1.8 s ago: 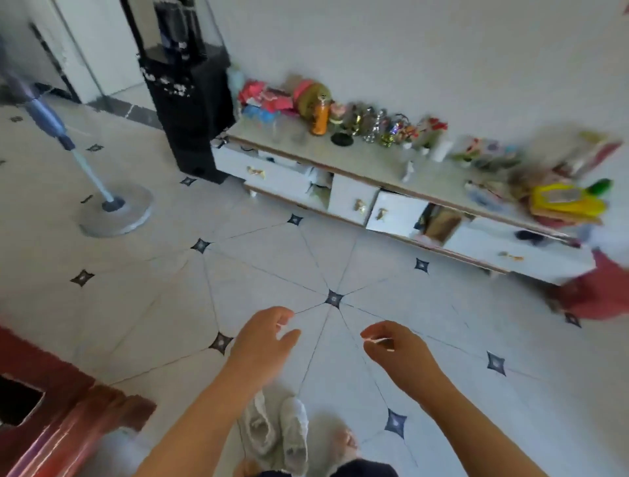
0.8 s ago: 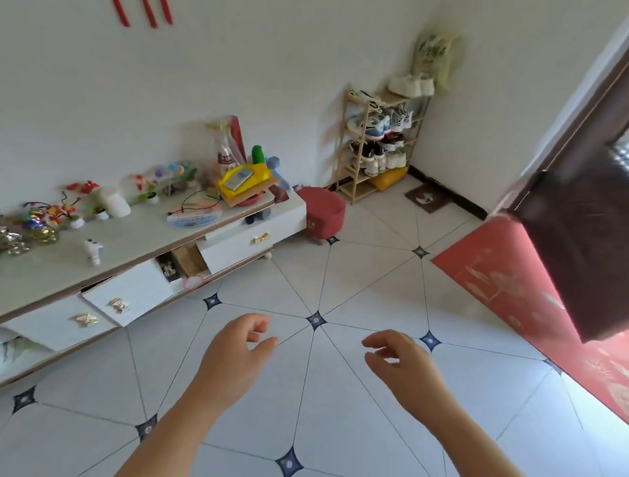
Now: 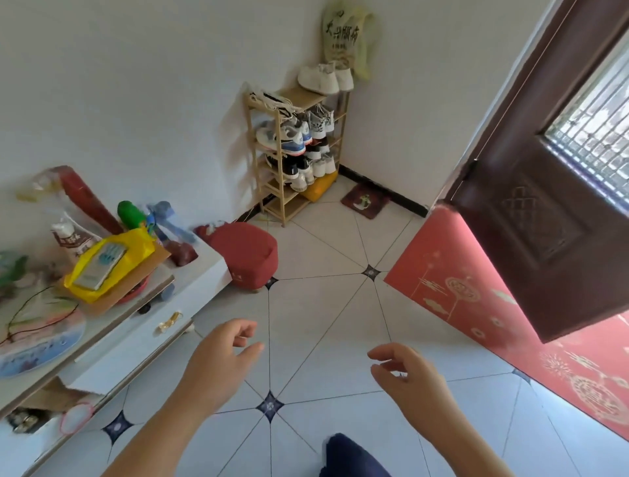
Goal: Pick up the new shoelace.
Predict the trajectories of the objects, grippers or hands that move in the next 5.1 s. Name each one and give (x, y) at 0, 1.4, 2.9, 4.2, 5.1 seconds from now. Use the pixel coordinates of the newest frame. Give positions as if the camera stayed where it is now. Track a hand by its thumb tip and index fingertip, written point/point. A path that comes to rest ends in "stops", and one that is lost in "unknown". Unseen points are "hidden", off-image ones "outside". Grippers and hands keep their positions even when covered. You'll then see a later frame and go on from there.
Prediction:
white shoelace: (267, 101) (267, 101) (276, 101) (276, 57) (322, 88)
white shoelace: (267, 101) (267, 101) (276, 101) (276, 57) (322, 88)
left hand: (260, 339)/(259, 323) (325, 93)/(320, 90) (271, 95)/(261, 96) (272, 55)/(271, 53) (321, 87)/(321, 74)
right hand: (371, 365)/(366, 359) (357, 96)/(355, 92) (290, 92)/(287, 89) (273, 54)/(268, 55) (320, 82)/(321, 88)

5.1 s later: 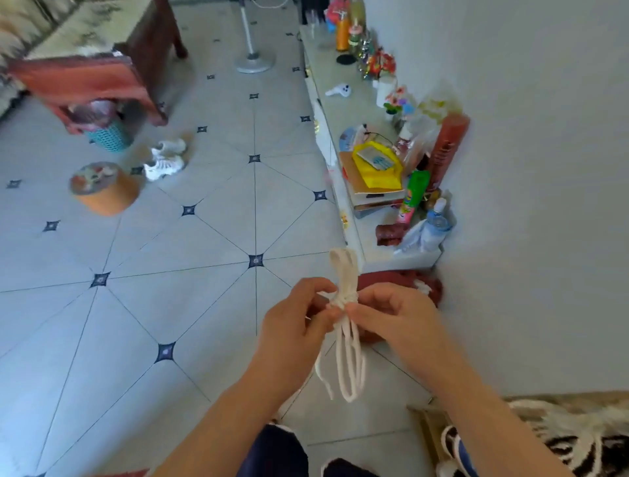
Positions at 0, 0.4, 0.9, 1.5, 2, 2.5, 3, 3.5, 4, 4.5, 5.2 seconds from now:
white shoelace: (346, 320) (187, 232) (141, 170) (95, 104) (35, 85) (25, 47) (14, 32) outside (15, 13) outside (89, 30)
white shoelace: (346, 320) (187, 232) (141, 170) (95, 104) (35, 85) (25, 47) (14, 32) outside (15, 13) outside (89, 30)
left hand: (339, 306)/(344, 299) (199, 225)/(186, 220) (145, 166)/(138, 163) (98, 106)/(94, 107) (45, 88)/(32, 81) (31, 49)/(29, 50) (20, 39)/(21, 41) outside (12, 13)/(17, 13) outside (90, 28)/(89, 25)
right hand: (343, 305)/(339, 307) (184, 220)/(197, 233) (143, 161)/(150, 171) (97, 104)/(93, 100) (46, 90)/(40, 86) (39, 57)/(30, 50) (25, 40)/(17, 35) (0, 30)/outside (33, 17)/(30, 15) outside (107, 45)/(106, 44)

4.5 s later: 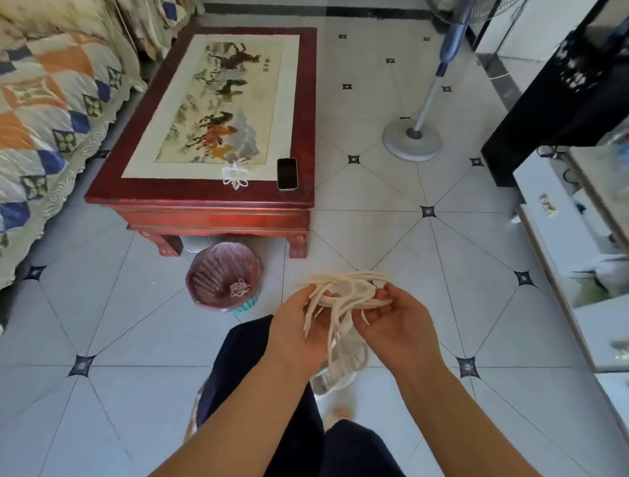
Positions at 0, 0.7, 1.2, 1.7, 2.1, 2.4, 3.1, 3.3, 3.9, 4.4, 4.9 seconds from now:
white shoelace: (342, 297) (339, 247) (351, 296) (349, 319) (336, 336) (333, 337) (349, 317) (342, 320) (331, 328) (343, 319) (338, 313)
white shoelace: (342, 297) (338, 245) (351, 295) (346, 324) (332, 342) (330, 342) (349, 322) (343, 326) (333, 341) (348, 344) (350, 363)
left hand: (329, 287)/(334, 285) (331, 223)/(334, 221) (352, 292)/(353, 297) (346, 312)/(340, 319) (328, 323)/(324, 327) (328, 342)/(331, 339) (338, 317)/(337, 322) (340, 329)/(341, 329) (340, 325)/(340, 329) (335, 300)/(336, 306) (333, 297)/(334, 302)
right hand: (377, 285)/(380, 285) (364, 269)/(365, 269) (344, 301)/(351, 294) (351, 328)/(345, 331) (345, 354)/(344, 345) (338, 345)/(338, 338) (367, 339)/(361, 336) (359, 336)/(353, 335) (346, 336)/(346, 335) (377, 335)/(366, 340) (378, 341)/(371, 339)

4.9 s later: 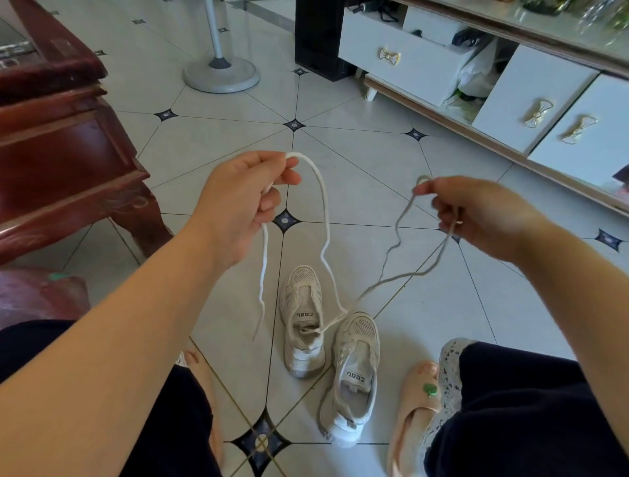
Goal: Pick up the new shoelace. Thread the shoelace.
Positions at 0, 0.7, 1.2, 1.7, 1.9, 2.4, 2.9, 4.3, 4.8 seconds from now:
white shoelace: (320, 187) (322, 158) (329, 253) (344, 259) (314, 235) (249, 203) (263, 326) (236, 293) (234, 293)
white shoelace: (418, 270) (376, 307) stops
white mesh sneaker: (304, 321) (304, 321) (304, 321) (304, 321) (304, 321) (304, 321) (304, 321) (301, 310) (299, 307)
left hand: (281, 160)/(294, 165) (281, 116)/(294, 114) (309, 265)/(302, 265) (349, 241)/(351, 248) (310, 219)/(315, 221) (243, 187)/(248, 192) (305, 237)/(305, 236) (289, 291)/(289, 293) (287, 286)/(288, 293)
right hand: (426, 189)/(411, 195) (351, 262)/(349, 271) (358, 217)/(348, 226) (350, 204)/(324, 227) (336, 266)/(323, 278) (382, 256)/(362, 262) (328, 241)/(313, 246) (297, 300)/(296, 293) (295, 300)/(293, 290)

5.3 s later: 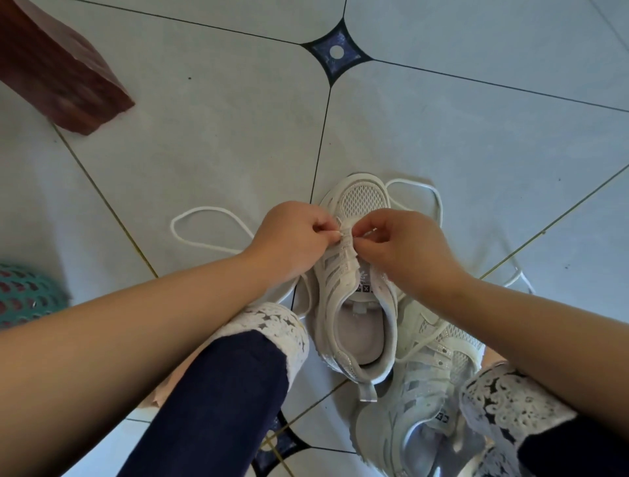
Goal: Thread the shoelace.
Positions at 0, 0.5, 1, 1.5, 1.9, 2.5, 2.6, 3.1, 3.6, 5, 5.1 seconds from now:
white shoelace: (221, 228) (221, 229) (235, 239) (240, 244) (253, 247) (353, 230) (382, 225) (346, 234) (409, 192) (338, 184) (356, 173)
left hand: (340, 229)/(342, 233) (351, 218)/(331, 237) (358, 233)/(349, 221) (353, 231)/(352, 219) (347, 231)/(350, 221) (347, 233)/(347, 210) (341, 233)/(342, 212) (353, 237)/(347, 212) (339, 238)/(338, 216) (285, 186)/(299, 145) (350, 178)/(356, 145)
right hand: (352, 238)/(348, 239) (350, 233)/(349, 231) (363, 236)/(366, 232) (358, 231)/(358, 228) (398, 228)/(399, 229) (442, 187)/(440, 179) (525, 160)/(525, 144) (347, 222)/(347, 218) (502, 139)/(510, 145) (394, 142)/(384, 133) (372, 167)/(363, 161)

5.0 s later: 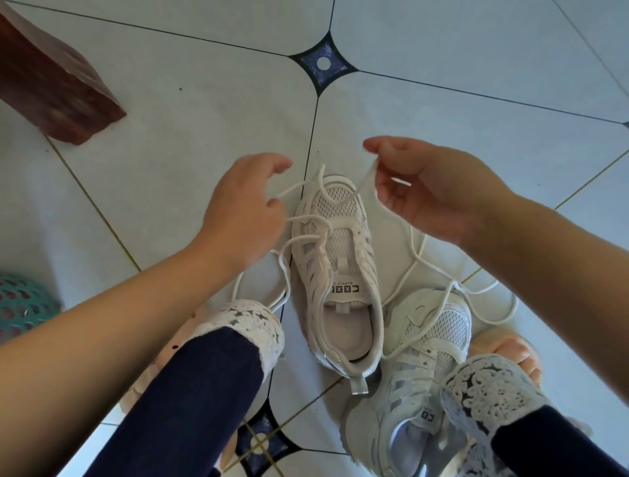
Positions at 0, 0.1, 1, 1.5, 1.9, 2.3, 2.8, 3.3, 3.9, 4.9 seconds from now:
white shoelace: (322, 192) (339, 181) (342, 233) (344, 237) (349, 235) (367, 234) (405, 221) (369, 240) (363, 214) (347, 237)
left hand: (272, 194)/(285, 154) (334, 187)/(339, 155) (342, 231)/(341, 233) (342, 230)/(341, 235) (345, 232)/(344, 229) (351, 225)/(367, 221) (362, 239)/(363, 226) (357, 244)/(358, 229) (354, 242)/(354, 221) (275, 225)/(278, 244)
right hand: (374, 152)/(365, 144) (355, 176)/(346, 170) (365, 244)/(353, 230) (369, 249)/(353, 233) (362, 234)/(360, 232) (372, 226)/(369, 231) (532, 181)/(561, 163) (360, 237)/(367, 242) (340, 228)/(352, 229) (404, 206)/(410, 206)

